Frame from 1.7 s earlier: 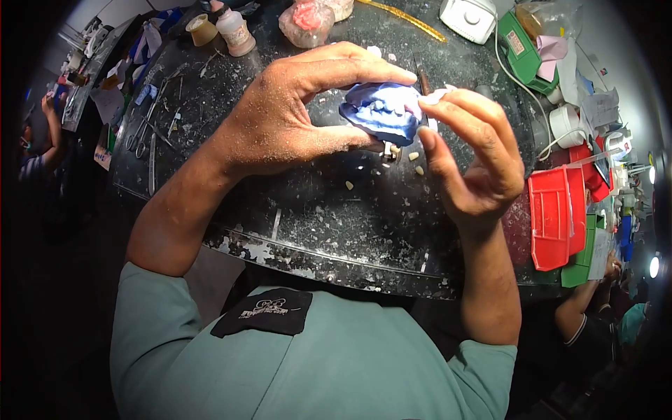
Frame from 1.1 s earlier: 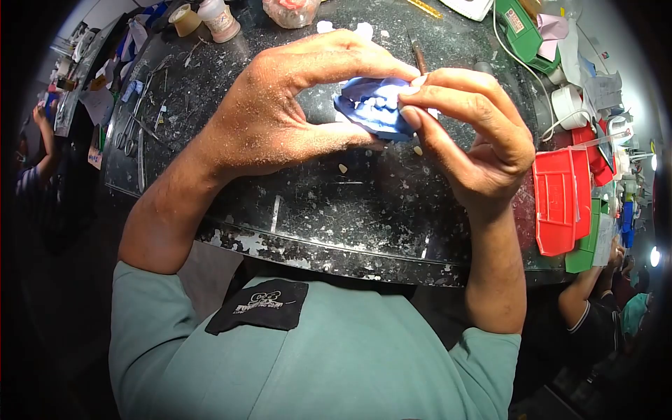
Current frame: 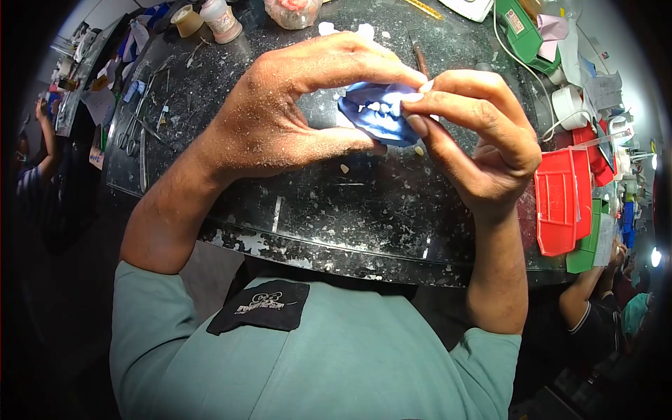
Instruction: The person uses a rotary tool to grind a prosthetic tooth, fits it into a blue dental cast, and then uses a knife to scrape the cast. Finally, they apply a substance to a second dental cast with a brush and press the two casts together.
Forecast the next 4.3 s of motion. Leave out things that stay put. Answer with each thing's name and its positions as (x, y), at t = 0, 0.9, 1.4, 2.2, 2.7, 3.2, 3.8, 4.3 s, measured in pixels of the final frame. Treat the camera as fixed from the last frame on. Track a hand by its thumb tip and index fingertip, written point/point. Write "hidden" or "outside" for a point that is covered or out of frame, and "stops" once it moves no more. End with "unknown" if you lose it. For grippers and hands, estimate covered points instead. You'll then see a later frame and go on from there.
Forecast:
blue dental cast: (380, 113) (403, 113) (405, 114) (404, 117) (398, 108) (392, 113) (388, 115) (393, 121)
left hand: (368, 148)/(412, 83) (377, 144)/(400, 78) (382, 147)/(398, 59) (377, 150)/(401, 73) (377, 147)/(397, 62) (376, 145)/(403, 73) (375, 141)/(406, 78) (373, 149)/(403, 81)
right hand: (421, 119)/(418, 100) (441, 109)/(436, 82) (449, 107)/(438, 84) (453, 108)/(439, 85) (453, 109)/(445, 82) (438, 120)/(437, 97) (427, 112)/(435, 96) (432, 113)/(433, 97)

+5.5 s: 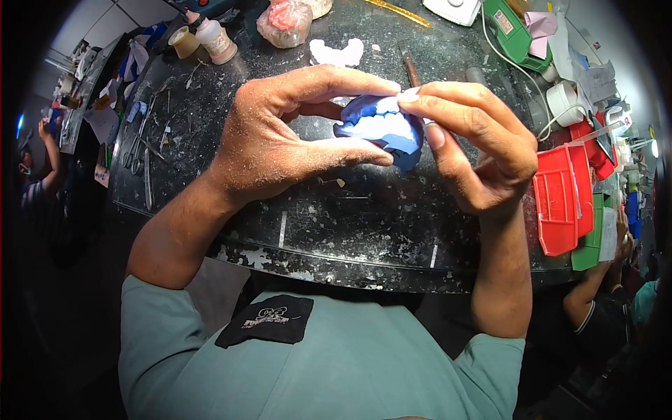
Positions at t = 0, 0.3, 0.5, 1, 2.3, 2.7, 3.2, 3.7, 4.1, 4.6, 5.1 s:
blue dental cast: (383, 128) (383, 129) (383, 129) (382, 113) (372, 106) (351, 102) (353, 89) (377, 92) (353, 79) (348, 81) (355, 90)
ivory prosthetic tooth: hidden hidden hidden (399, 108) hidden hidden hidden hidden hidden (373, 81) (377, 94)
wax knife with brown handle: (413, 77) (413, 77) (413, 77) (413, 77) (413, 77) (413, 77) (413, 77) (427, 83) (481, 136) (459, 156) (464, 147)
right hand: (431, 122)/(416, 102) (434, 120)/(419, 103) (433, 121)/(418, 103) (403, 143)/(430, 65) (401, 133)/(415, 72) (392, 121)/(403, 81) (439, 97)/(437, 87) (440, 91)/(449, 91) (468, 145)/(452, 92) (430, 153)/(436, 110) (438, 143)/(443, 106)

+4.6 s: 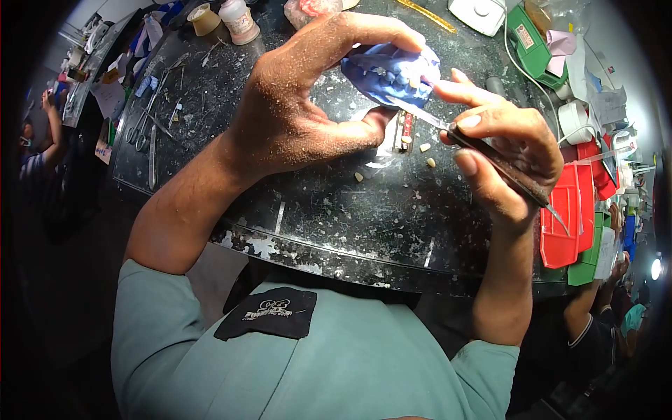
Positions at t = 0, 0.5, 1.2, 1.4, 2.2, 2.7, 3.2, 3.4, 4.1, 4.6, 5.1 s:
blue dental cast: (390, 75) (396, 85) (400, 91) (401, 89) (408, 122) (409, 126) (408, 135) (408, 134) (413, 122) (416, 121) (419, 119)
ivory prosthetic tooth: (415, 79) (418, 92) (419, 99) (419, 98) hidden hidden hidden hidden hidden hidden hidden
wax knife with brown handle: (496, 163) (499, 154) (501, 152) (511, 146) (510, 141) (509, 144) (509, 153) (510, 154) (503, 153) (504, 154) (515, 162)
left hand: (376, 115)/(414, 38) (380, 117)/(425, 50) (384, 127)/(430, 58) (379, 125)/(425, 45) (392, 157)/(421, 78) (396, 161)/(424, 82) (393, 169)/(426, 93) (399, 170)/(426, 95) (403, 157)/(425, 73) unknown
right hand: (462, 156)/(473, 116) (471, 148)/(479, 113) (471, 157)/(483, 120) (516, 167)/(509, 115) (465, 123)/(461, 103) (465, 124)/(457, 109) (464, 133)/(456, 117) (471, 134)/(457, 116) (471, 123)/(459, 99) (471, 123)/(459, 99) (485, 121)/(471, 88)

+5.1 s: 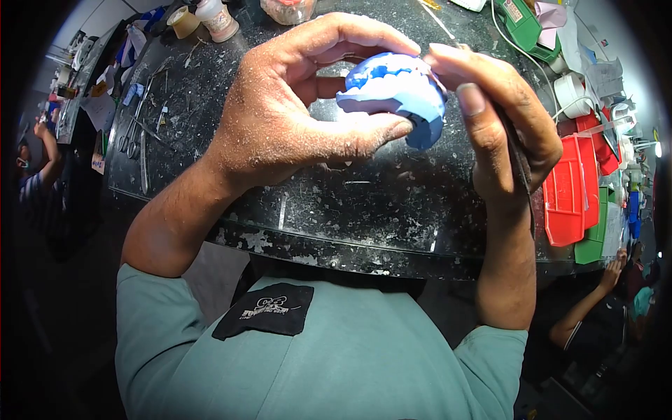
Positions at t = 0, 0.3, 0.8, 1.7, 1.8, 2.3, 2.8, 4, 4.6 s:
blue dental cast: (397, 92) (399, 62) (413, 57) (430, 61) (430, 60) (457, 109) (459, 138) (394, 61) (460, 74)
ivory prosthetic tooth: hidden hidden hidden hidden hidden (397, 90) hidden (364, 43) hidden
wax knife with brown handle: (508, 130) (501, 113) (484, 112) (510, 120) (512, 120) (566, 187) (555, 237) (453, 100) (488, 85)
left hand: (384, 128)/(394, 38) (380, 85)/(371, 19) (400, 111)/outside (385, 122)/(362, 14) (384, 126)/(361, 15) (399, 197)/(386, 46) (384, 222)/(403, 102) (345, 35)/(358, 31) (338, 34)/(361, 31)
right hand: (469, 87)/(449, 53) (390, 129)/(469, 30) (370, 124)/(469, 78) (380, 121)/(491, 84) (378, 123)/(491, 86) (409, 199)/(499, 148) (408, 186)/(415, 215) (393, 92)/(428, 54) (449, 81)/(478, 57)

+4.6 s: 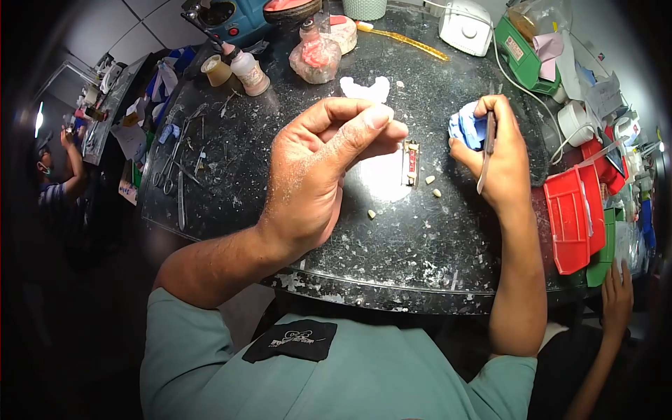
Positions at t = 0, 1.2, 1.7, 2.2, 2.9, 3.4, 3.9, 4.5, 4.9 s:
wax knife with brown handle: (489, 142) (473, 240) stops
gray rotary grinding handpiece: hidden (498, 128) (569, 169) (486, 226) (485, 226) (488, 227) (486, 228) (483, 229) (480, 229)
left hand: (367, 115)/(384, 109) (383, 127)/(401, 115) (389, 141)/(402, 125) (402, 169)/(411, 141) (402, 174)/(409, 156) (402, 176)/(412, 156) (399, 170)/(413, 151) stops
right hand: (458, 137)/(482, 112) (492, 156)/(515, 166) (548, 148)/(539, 123) (455, 233)/(476, 186) (457, 233)/(480, 183) (458, 234)/(479, 187) (453, 235)/(474, 190) (450, 230)/(478, 187) (446, 227)/(474, 189)

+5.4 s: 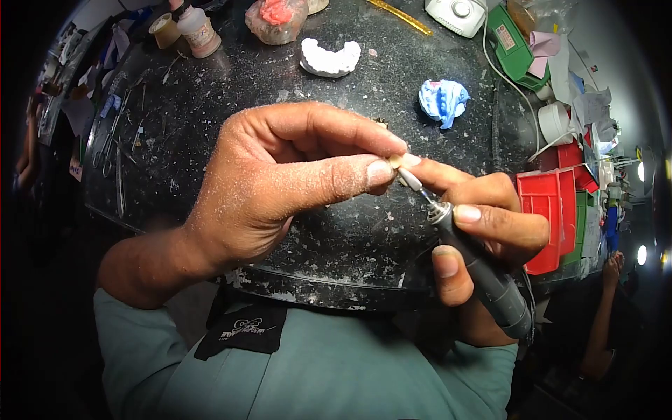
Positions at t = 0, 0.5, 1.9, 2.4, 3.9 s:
gray rotary grinding handpiece: (484, 272) (480, 270) (538, 224) (508, 126) (497, 166)
left hand: (368, 166)/(387, 142) (369, 167)/(387, 143) (372, 164)/(386, 137) (367, 146)/(386, 124) (450, 106)/(408, 76)
right hand: (433, 253)/(476, 209) (424, 243)/(466, 200) (529, 174)/(535, 128) (495, 126)/(502, 148) (516, 102)/(517, 89)

